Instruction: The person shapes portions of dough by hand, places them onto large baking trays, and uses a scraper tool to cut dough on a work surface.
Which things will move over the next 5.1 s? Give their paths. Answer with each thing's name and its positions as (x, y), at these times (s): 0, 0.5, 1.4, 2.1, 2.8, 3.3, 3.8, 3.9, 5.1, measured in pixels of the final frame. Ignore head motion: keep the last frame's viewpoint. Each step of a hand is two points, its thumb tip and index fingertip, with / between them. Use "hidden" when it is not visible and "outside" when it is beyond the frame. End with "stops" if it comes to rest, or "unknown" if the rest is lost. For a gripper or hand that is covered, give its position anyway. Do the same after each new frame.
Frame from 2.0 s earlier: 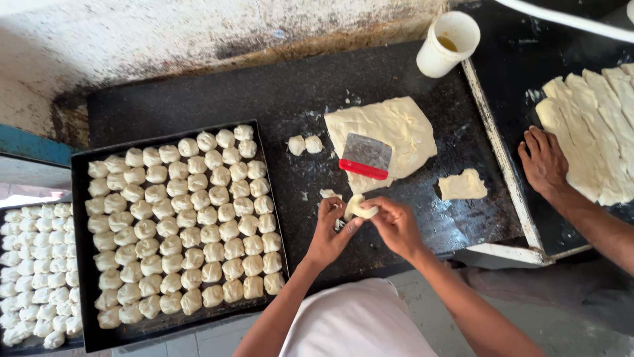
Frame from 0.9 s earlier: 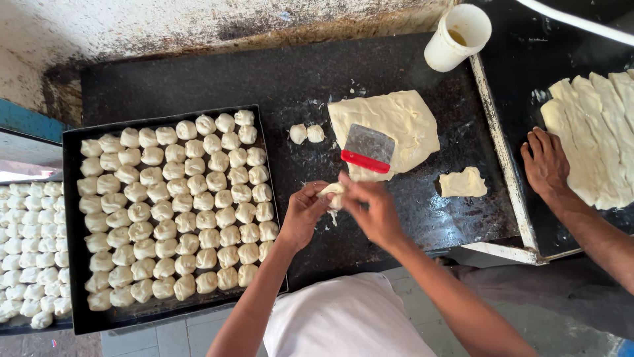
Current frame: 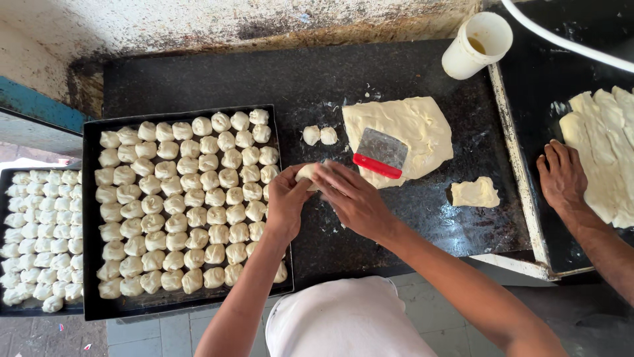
red-handled dough scraper: (380, 154) (380, 154) (380, 154) (380, 154) (364, 159) (368, 110) (379, 124) (379, 140) (401, 149)
small dough ball: (308, 175) (315, 182) (316, 185) (325, 132) stops
left hand: (314, 181)/(316, 165) (322, 191)/(316, 176) (321, 186)/(318, 160) (294, 212)/(287, 195) (308, 223)/(303, 211) (310, 221)/(305, 210) (310, 219)/(305, 209) stops
right hand: (328, 197)/(317, 178) (329, 185)/(323, 173) (318, 173)/(308, 157) (323, 181)/(324, 178) (368, 171)/(366, 134) (374, 101)/(385, 89) (376, 114)/(376, 97) (376, 139)/(384, 120) (467, 63)/(473, 45)

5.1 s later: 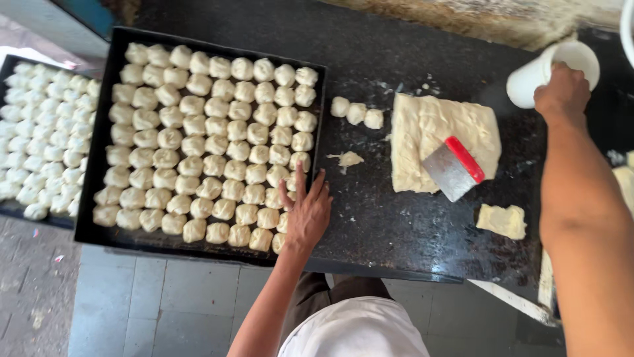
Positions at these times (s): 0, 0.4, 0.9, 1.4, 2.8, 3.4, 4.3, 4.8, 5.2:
black tray of dough balls: (203, 147) (203, 147) (203, 147) (203, 147) (165, 179) (58, 242) outside (17, 183) (17, 183)
worn black baking tray: hidden hidden hidden hidden hidden hidden (468, 28) (468, 28) (591, 116)
white plastic oil cup: (550, 73) (448, 46) (418, 43) (408, 40) stops
left hand: (330, 195)/(325, 183) (329, 192)/(325, 180) (326, 192)/(324, 180) (213, 214)/(193, 199) (167, 280)/(161, 273) (83, 307)/(87, 297) (43, 189)/(35, 183) (366, 180)/(362, 156) (461, 152)/(457, 152)
right hand: (543, 89)/(558, 71) (435, 48)/(443, 49) (424, 24)/(428, 26) (198, 177)/(181, 135) (295, 130)/(300, 110) (207, 139)/(206, 116) (290, 174)/(287, 162) (390, 193)/(391, 178) (629, 187)/(588, 170)

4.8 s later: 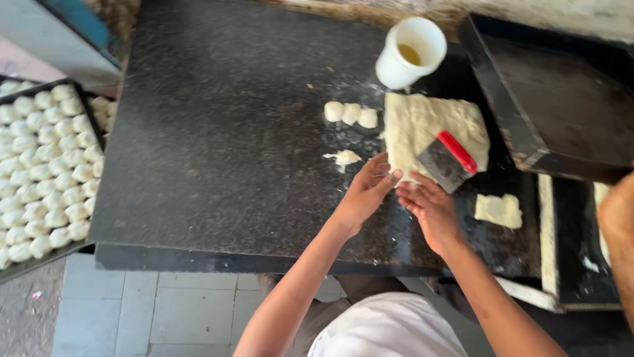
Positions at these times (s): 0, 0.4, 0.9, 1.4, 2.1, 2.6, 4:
worn black baking tray: (560, 99) (594, 102) (590, 105) (401, 151) (198, 151) (207, 146) (217, 144)
small dough ball: (368, 118) (368, 118) (368, 118) hidden hidden (329, 153) (285, 233)
pair of dough balls: (342, 112) (342, 112) (342, 112) (339, 110) (334, 107) (303, 126) (259, 230)
left hand: (400, 170)/(388, 151) (480, 141)/(469, 146) (534, 137)/(505, 123) (352, 279)/(322, 253) (262, 238)/(235, 245) (249, 235)/(211, 235) (354, 215)/(353, 202)
right hand: (414, 186)/(411, 173) (630, 162)/(589, 153) (620, 191)/(583, 175) (487, 229)/(485, 218) (327, 120)/(330, 91) (297, 123)/(294, 117) (456, 184)/(460, 170)

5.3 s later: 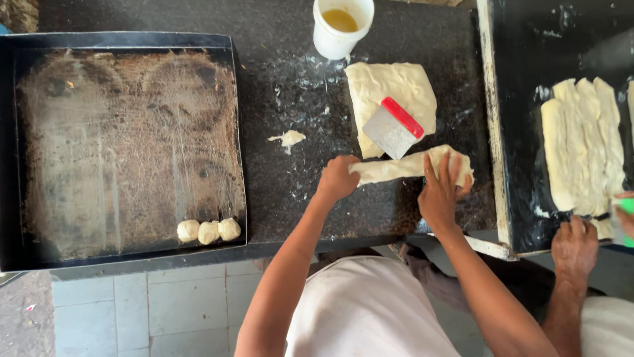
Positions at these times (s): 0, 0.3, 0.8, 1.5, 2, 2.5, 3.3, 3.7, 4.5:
red-handled dough scraper: (393, 128) (393, 128) (393, 128) (285, 164) (319, 161) (378, 155) (415, 172) (361, 132) (361, 127)
long dough strip: (394, 169) (354, 173) (346, 175) (343, 169) (351, 171) (380, 173) stops
small dough portion: hidden hidden hidden hidden (273, 188) (275, 193) (274, 193) (284, 182) (271, 172)
left hand: (356, 173)/(361, 159) (297, 181)/(297, 167) (282, 183)/(275, 171) (274, 189)/(275, 178) (273, 189)/(273, 182) (274, 199)/(275, 190) (273, 197)/(273, 191) (280, 185)/(270, 158) (271, 190)/(274, 166)
right hand: (430, 186)/(420, 155) (392, 201)/(370, 174) (331, 186)/(319, 179) (283, 154)/(288, 140) (318, 141)/(320, 125) (375, 136)/(382, 123) (423, 144)/(429, 136) (352, 125)/(359, 113) (290, 167)/(286, 154)

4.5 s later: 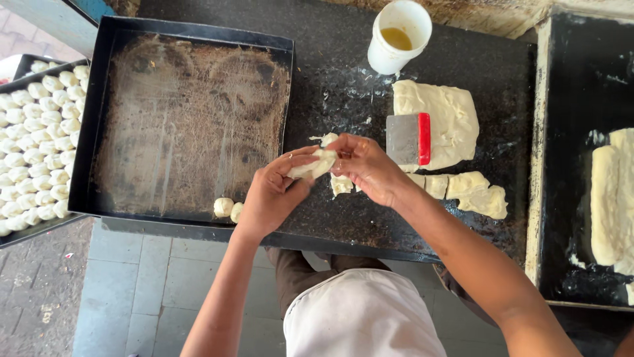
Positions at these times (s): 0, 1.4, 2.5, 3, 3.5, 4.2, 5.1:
small dough portion: (315, 165) (289, 169) hidden (244, 212) stops
small dough portion: hidden hidden (333, 177) (311, 165) (306, 165) (293, 164) (312, 160)
left hand: (310, 183)/(317, 162) (293, 189)/(301, 156) (292, 194)/(285, 164) (312, 179)/(316, 161) (298, 170)/(306, 156) (294, 175)/(290, 150) (308, 162)/(316, 148)
right hand: (331, 166)/(330, 153) (294, 172)/(291, 141) (342, 177)/(335, 167) (320, 176)/(317, 148) (314, 179)/(306, 166) (306, 197)/(300, 183) (321, 163)/(319, 148)

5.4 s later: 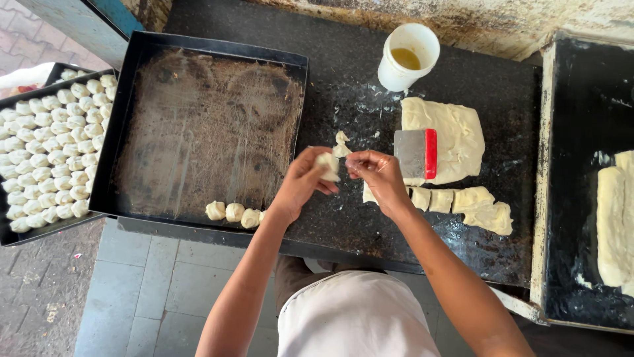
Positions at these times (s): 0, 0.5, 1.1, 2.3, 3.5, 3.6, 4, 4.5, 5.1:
small dough portion: (328, 167) (307, 158) (276, 179) (267, 218) hidden hidden hidden hidden hidden
small dough portion: (369, 193) (369, 193) (369, 193) (333, 189) (306, 152) (322, 164) (308, 172) (306, 192) (294, 190)
left hand: (323, 166)/(330, 153) (308, 165)/(305, 143) (271, 172)/(281, 153) (334, 195)/(338, 160) (313, 164)/(306, 149) (317, 168)/(316, 162) (299, 173)/(308, 159) (311, 195)/(311, 162) (296, 201)/(301, 172)
right hand: (349, 166)/(346, 158) (322, 175)/(322, 157) (286, 197)/(276, 165) (340, 184)/(336, 170) (350, 176)/(344, 164) (341, 177)/(340, 156) (320, 199)/(311, 181) (314, 172)/(305, 160) (294, 191)/(290, 168)

